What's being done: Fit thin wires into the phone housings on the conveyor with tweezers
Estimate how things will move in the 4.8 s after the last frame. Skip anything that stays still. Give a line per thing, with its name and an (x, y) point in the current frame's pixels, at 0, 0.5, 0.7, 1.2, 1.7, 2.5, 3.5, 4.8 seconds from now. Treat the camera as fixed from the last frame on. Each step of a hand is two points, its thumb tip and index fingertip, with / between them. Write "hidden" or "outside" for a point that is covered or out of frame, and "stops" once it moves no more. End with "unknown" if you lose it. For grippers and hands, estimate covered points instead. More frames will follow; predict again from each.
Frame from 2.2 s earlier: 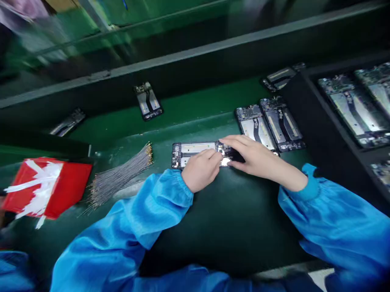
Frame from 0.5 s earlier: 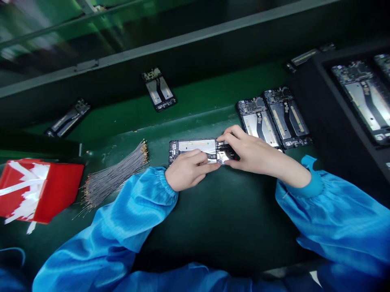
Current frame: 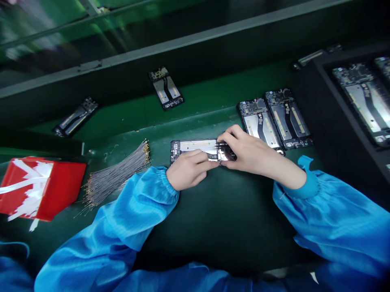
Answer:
black phone housing with silver plate: (203, 152) (201, 153) (200, 154) (199, 153) (198, 153) (198, 156) (188, 94) (188, 94)
black phone housing with silver plate: (166, 88) (166, 88) (166, 88) (166, 88) (166, 88) (166, 88) (211, 82) (209, 112)
black tweezers: (228, 149) (223, 146) (220, 146) (218, 145) (214, 146) hidden hidden hidden
left hand: (208, 168)/(218, 165) (208, 168)/(216, 169) (207, 167)/(216, 168) (205, 162)/(208, 164) (206, 162)/(208, 164) (213, 176)/(212, 174) (182, 137)/(179, 121) (156, 150)/(159, 151)
right hand: (225, 160)/(220, 144) (223, 158)/(220, 141) (223, 158)/(219, 145) (219, 161)/(218, 146) (220, 160)/(218, 148) (201, 114)/(207, 100) (215, 103)/(228, 88) (208, 141)/(215, 130)

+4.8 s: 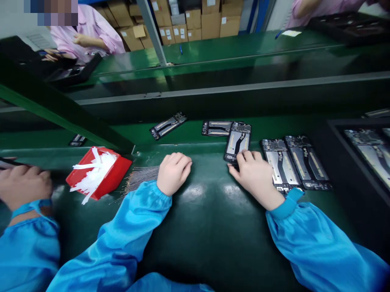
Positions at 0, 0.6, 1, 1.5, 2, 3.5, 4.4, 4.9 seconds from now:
black phone housing with silver plate: (238, 143) (234, 178) (233, 178) (233, 178) (233, 178) (218, 176) stops
black tweezers: hidden (212, 195) (223, 172) (223, 171) (224, 170) (265, 187) (265, 190) (262, 201)
left hand: (190, 163)/(190, 164) (199, 175)/(203, 175) (202, 178)/(201, 180) (202, 177)/(201, 180) (202, 178)/(201, 181) (217, 196)/(215, 197) (229, 192)/(226, 194) (229, 193)/(226, 195)
right hand: (232, 165)/(238, 158) (214, 187)/(210, 187) (215, 174)/(212, 175) (215, 174)/(213, 173) (215, 174)/(213, 173) (253, 186)/(252, 185) (249, 192)/(247, 189) (247, 198)/(244, 197)

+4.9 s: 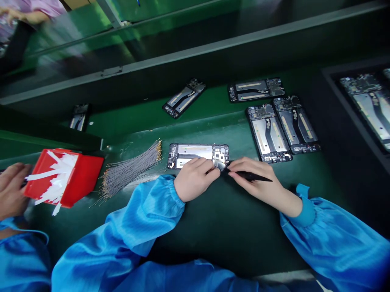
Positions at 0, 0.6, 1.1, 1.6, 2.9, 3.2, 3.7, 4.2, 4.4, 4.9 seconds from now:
black tweezers: (249, 175) (231, 158) (230, 160) (225, 160) (221, 153) (217, 151) (215, 153) (214, 154) (213, 155) (210, 154)
left hand: (216, 172)/(214, 174) (216, 165)/(215, 168) (214, 174)/(221, 175) (216, 176)/(221, 173) (203, 172)/(210, 173) (203, 173)/(210, 175) (204, 173)/(210, 176) (204, 167)/(206, 170) (203, 167)/(205, 170) (203, 172)/(204, 177)
right hand: (233, 175)/(230, 175) (228, 164)/(216, 146) (227, 166)/(216, 149) (226, 167)/(214, 151) (219, 167)/(215, 147) (217, 167)/(216, 146) (218, 165)/(214, 148) (214, 167)/(210, 149) stops

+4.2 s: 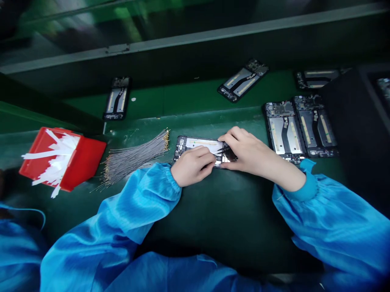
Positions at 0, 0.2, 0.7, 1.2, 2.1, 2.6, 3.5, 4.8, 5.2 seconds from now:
black phone housing with silver plate: (205, 152) (204, 152) (206, 152) (210, 142) (264, 78) stops
black phone housing with silver plate: (243, 80) (243, 80) (243, 80) (261, 73) (223, 138) (228, 152) stops
black tweezers: (224, 149) (222, 151) (219, 149) (214, 156) (204, 170) (201, 174) (219, 152) (218, 152) (213, 155)
left hand: (213, 163)/(214, 166) (212, 162)/(213, 165) (212, 167)/(211, 172) (227, 178)/(233, 162) (168, 159)/(171, 156) (175, 151)/(176, 155) (195, 157)/(194, 158) (197, 158)/(194, 160) (194, 157)/(194, 157)
right hand: (222, 163)/(220, 144) (222, 162)/(220, 145) (225, 163)/(221, 147) (240, 99)/(247, 87) (203, 168)/(202, 154) (196, 171)/(199, 164) (208, 155)/(203, 153) (207, 155)/(203, 154) (205, 160)/(200, 159)

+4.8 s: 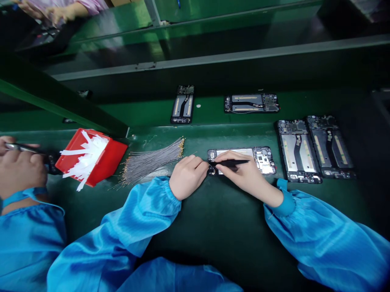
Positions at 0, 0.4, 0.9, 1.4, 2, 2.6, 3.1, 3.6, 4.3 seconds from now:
black phone housing with silver plate: (241, 161) (241, 161) (241, 162) (216, 163) stops
black tweezers: (230, 163) (226, 166) (298, 162) (274, 180) (273, 178) (269, 187) (249, 170) (247, 169) (242, 167)
left hand: (209, 167)/(205, 169) (206, 165)/(206, 166) (207, 174)/(214, 167) (229, 181)/(227, 182) (232, 179)/(232, 179) (233, 180)/(233, 181) (234, 173)/(232, 174) (231, 182)/(239, 180) (228, 182)/(234, 180)
right hand: (220, 165)/(216, 164) (218, 169)/(213, 168) (284, 162)/(283, 165) (256, 181)/(252, 177) (255, 180)/(251, 176) (253, 188)/(248, 185) (245, 174)/(234, 156) stops

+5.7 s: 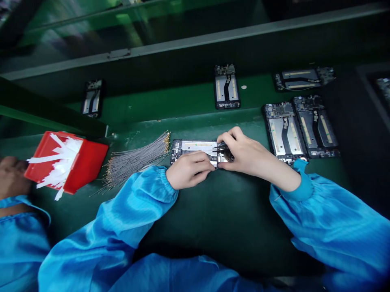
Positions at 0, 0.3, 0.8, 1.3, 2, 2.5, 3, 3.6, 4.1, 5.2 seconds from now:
black phone housing with silver plate: (202, 154) (201, 154) (201, 154) (201, 155) (204, 131) (207, 92) stops
black phone housing with silver plate: (227, 87) (227, 87) (227, 87) (227, 87) (246, 79) (234, 113) (220, 151) (230, 154) stops
black tweezers: (222, 148) (217, 148) (213, 151) (210, 147) hidden hidden (206, 183) (199, 172) (210, 152) (218, 145)
left hand: (210, 169)/(215, 172) (209, 169)/(214, 171) (206, 163)/(210, 165) (207, 168)/(211, 172) (220, 161)/(224, 146) (202, 142)/(196, 124) (174, 147)/(173, 149) (172, 147)/(172, 149) (190, 152)/(190, 154) (196, 154)/(196, 156)
right hand: (222, 163)/(220, 144) (223, 160)/(219, 147) (218, 163)/(218, 148) (219, 162)/(216, 148) (236, 97)/(250, 86) unknown

